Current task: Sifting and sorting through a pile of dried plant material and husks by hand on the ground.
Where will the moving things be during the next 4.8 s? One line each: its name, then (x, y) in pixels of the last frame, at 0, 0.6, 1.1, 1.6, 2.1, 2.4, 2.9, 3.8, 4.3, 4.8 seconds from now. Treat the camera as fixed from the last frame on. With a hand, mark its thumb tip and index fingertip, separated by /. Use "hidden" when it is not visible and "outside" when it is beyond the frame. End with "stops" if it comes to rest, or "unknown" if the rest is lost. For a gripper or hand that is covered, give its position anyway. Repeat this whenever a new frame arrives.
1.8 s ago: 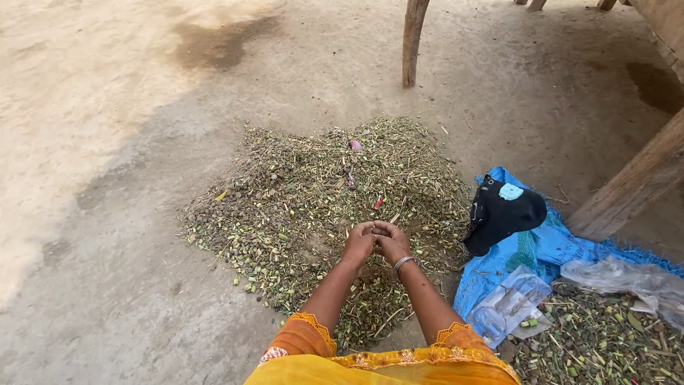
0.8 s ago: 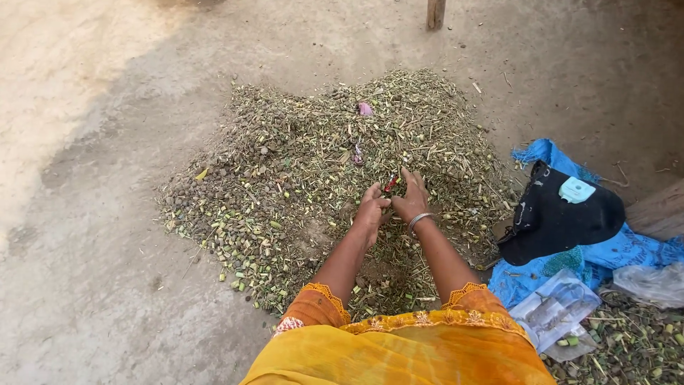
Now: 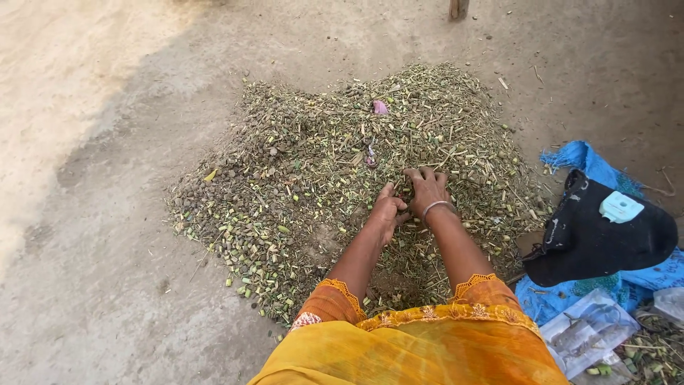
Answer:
handful of dried husks and stems: hidden hidden hidden hidden (396, 255) (390, 252) (385, 264) (403, 274) (412, 273) (419, 275)
left hand: (404, 205)/(390, 183) (402, 215)/(385, 190) (399, 225)/(385, 199) (392, 255)/(383, 230) (380, 263)/(378, 237) (383, 255)/(379, 239) (370, 249)/(378, 255) (387, 259)/(388, 250) (403, 263)/(393, 243) (412, 269)/(400, 242)
right hand: (415, 207)/(405, 173) (406, 211)/(405, 172) (407, 230)/(399, 199) (400, 269)/(395, 232) (414, 254)/(413, 226) (388, 248)/(396, 231) (378, 261)/(388, 243) (423, 270)/(412, 251) (438, 283)/(423, 252) (450, 284)/(433, 251)

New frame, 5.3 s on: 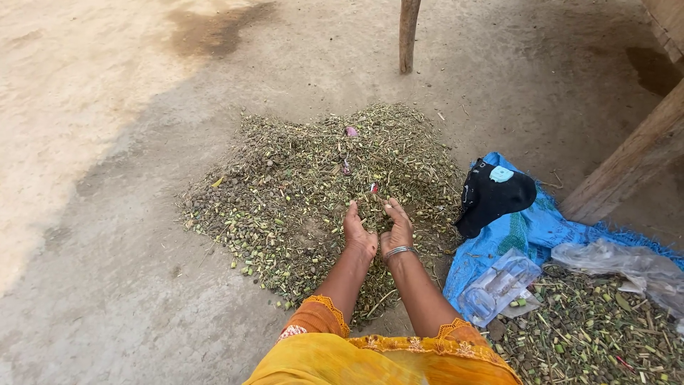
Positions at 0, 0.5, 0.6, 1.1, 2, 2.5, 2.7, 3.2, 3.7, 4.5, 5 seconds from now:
handful of dried husks and stems: (374, 216) (375, 212) (376, 212) (378, 210) (380, 208) (380, 207) (385, 208) (379, 205) stops
left hand: (352, 201)/(367, 198) (359, 199)/(365, 194) (371, 201)/(363, 192) (357, 198)/(364, 188) (352, 193)/(364, 186) (360, 188)/(367, 185) (385, 195)/(369, 185) (361, 197)/(369, 182) (375, 206)/(369, 184) (351, 190)/(371, 181) (350, 190)/(375, 180)
right hand: (386, 208)/(391, 198) (378, 211)/(388, 196) (381, 212)/(389, 196) (397, 212)/(393, 193) (404, 209)/(396, 190) (391, 209)/(395, 186) (401, 206)/(394, 184) (389, 212)/(397, 185) (386, 208)/(396, 184) (375, 206)/(393, 185) (379, 204)/(394, 186)

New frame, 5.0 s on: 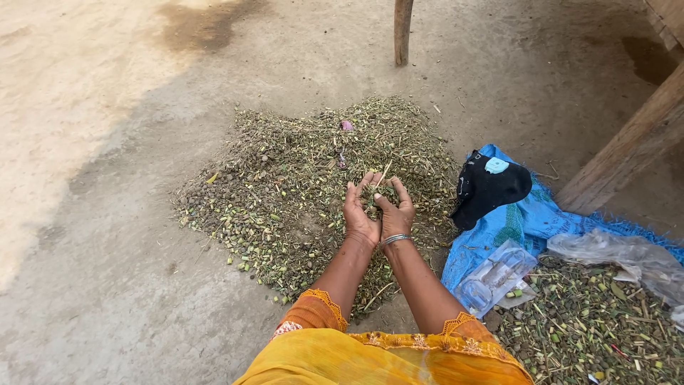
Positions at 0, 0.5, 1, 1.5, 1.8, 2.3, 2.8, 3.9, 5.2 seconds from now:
handful of dried husks and stems: (376, 195) (383, 194) (381, 197) (381, 193) (377, 194) (381, 196) (381, 197) (387, 196) (569, 263)
left hand: (347, 183)/(372, 172) (377, 195)/(370, 170) (363, 186)/(370, 170) (367, 183)/(369, 171) (355, 184)/(369, 169) (354, 182)/(371, 170) (352, 183)/(371, 170) (349, 180)/(376, 168) (535, 226)/(574, 229)
right hand: (376, 197)/(392, 177) (388, 205)/(397, 174) (395, 198)/(397, 174) (376, 197)/(394, 173) (380, 200)/(395, 172) (399, 195)/(398, 172) (405, 198)/(399, 173) (420, 196)/(403, 170) (616, 284)/(604, 248)

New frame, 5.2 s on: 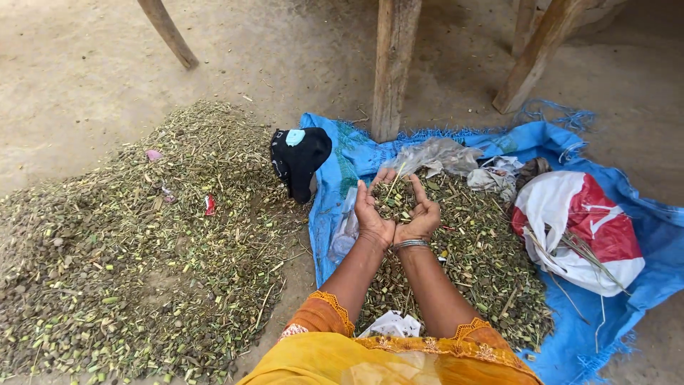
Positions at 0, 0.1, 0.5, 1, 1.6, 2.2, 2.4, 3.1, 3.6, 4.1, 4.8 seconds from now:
handful of dried husks and stems: (394, 198) (407, 200) (445, 209) (453, 221) hidden hidden hidden hidden hidden hidden hidden
handful of dried husks and stems: hidden hidden hidden hidden hidden hidden hidden hidden hidden (249, 259) (219, 241)
left hand: (359, 181)/(386, 169) (372, 182)/(399, 172) (412, 188)/(439, 182) (441, 196)/(438, 198) (458, 216)/(450, 218) (418, 216)/(421, 208) (394, 209)/(397, 201) (276, 225)/(278, 214) (228, 257)/(228, 242) (233, 252)/(234, 253) (196, 238)/(207, 233)
right hand: (427, 199)/(411, 174) (440, 202)/(424, 177) (478, 213)/(462, 190) (480, 216)/(474, 201) (471, 234)/(471, 225) (423, 219)/(423, 209) (397, 211)/(394, 202) (285, 232)/(281, 217) (259, 245)/(261, 238) (249, 245)/(248, 243) (224, 216)/(219, 220)

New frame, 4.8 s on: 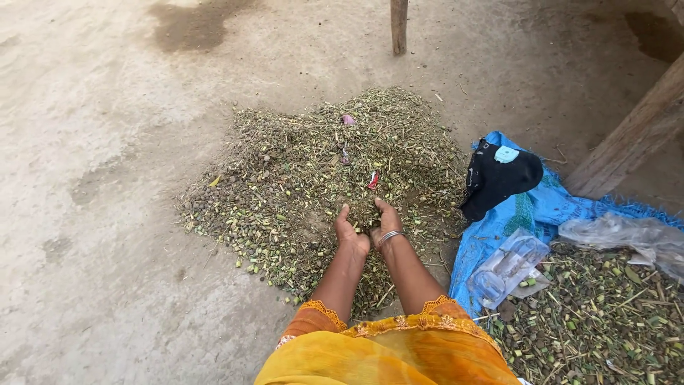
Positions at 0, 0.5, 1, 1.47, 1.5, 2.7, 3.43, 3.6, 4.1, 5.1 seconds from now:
handful of dried husks and stems: (363, 217) (370, 207) (368, 202) (374, 200) (375, 200) (376, 198) (384, 200) stops
left hand: (346, 205)/(354, 205) (354, 200)/(353, 193) (362, 205)/(338, 200) (367, 200)/(351, 191) (368, 202)/(352, 191) (350, 188)/(362, 182) (373, 191)/(370, 189) (378, 187)/(374, 185) (362, 190)/(373, 187) (375, 193)/(368, 185)
right hand: (378, 198)/(372, 199) (384, 192)/(386, 187) (372, 205)/(391, 189) (381, 198)/(394, 183) (380, 197)/(395, 182) (390, 193)/(396, 182) (384, 190)/(397, 176) (403, 186)/(399, 177) (399, 195)/(395, 176) (403, 193)/(393, 175)

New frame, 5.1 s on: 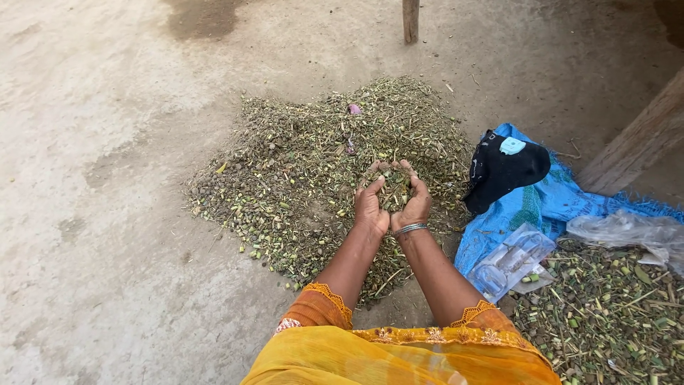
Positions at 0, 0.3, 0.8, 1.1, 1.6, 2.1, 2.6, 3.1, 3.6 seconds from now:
left hand: (384, 178)/(377, 170) (371, 174)/(380, 162) (356, 172)/(377, 166) (355, 173)/(377, 167) (354, 173)/(376, 171) (385, 189)/(386, 176) (369, 175)/(380, 161) (372, 173)/(386, 165) (374, 173)/(391, 165)
right hand: (412, 178)/(403, 161) (396, 192)/(405, 160) (400, 174)/(407, 160) (409, 169)/(408, 162) (383, 186)/(408, 156) (400, 193)/(408, 156) (408, 171)/(410, 161) (404, 176)/(412, 160) (406, 169)/(408, 162)

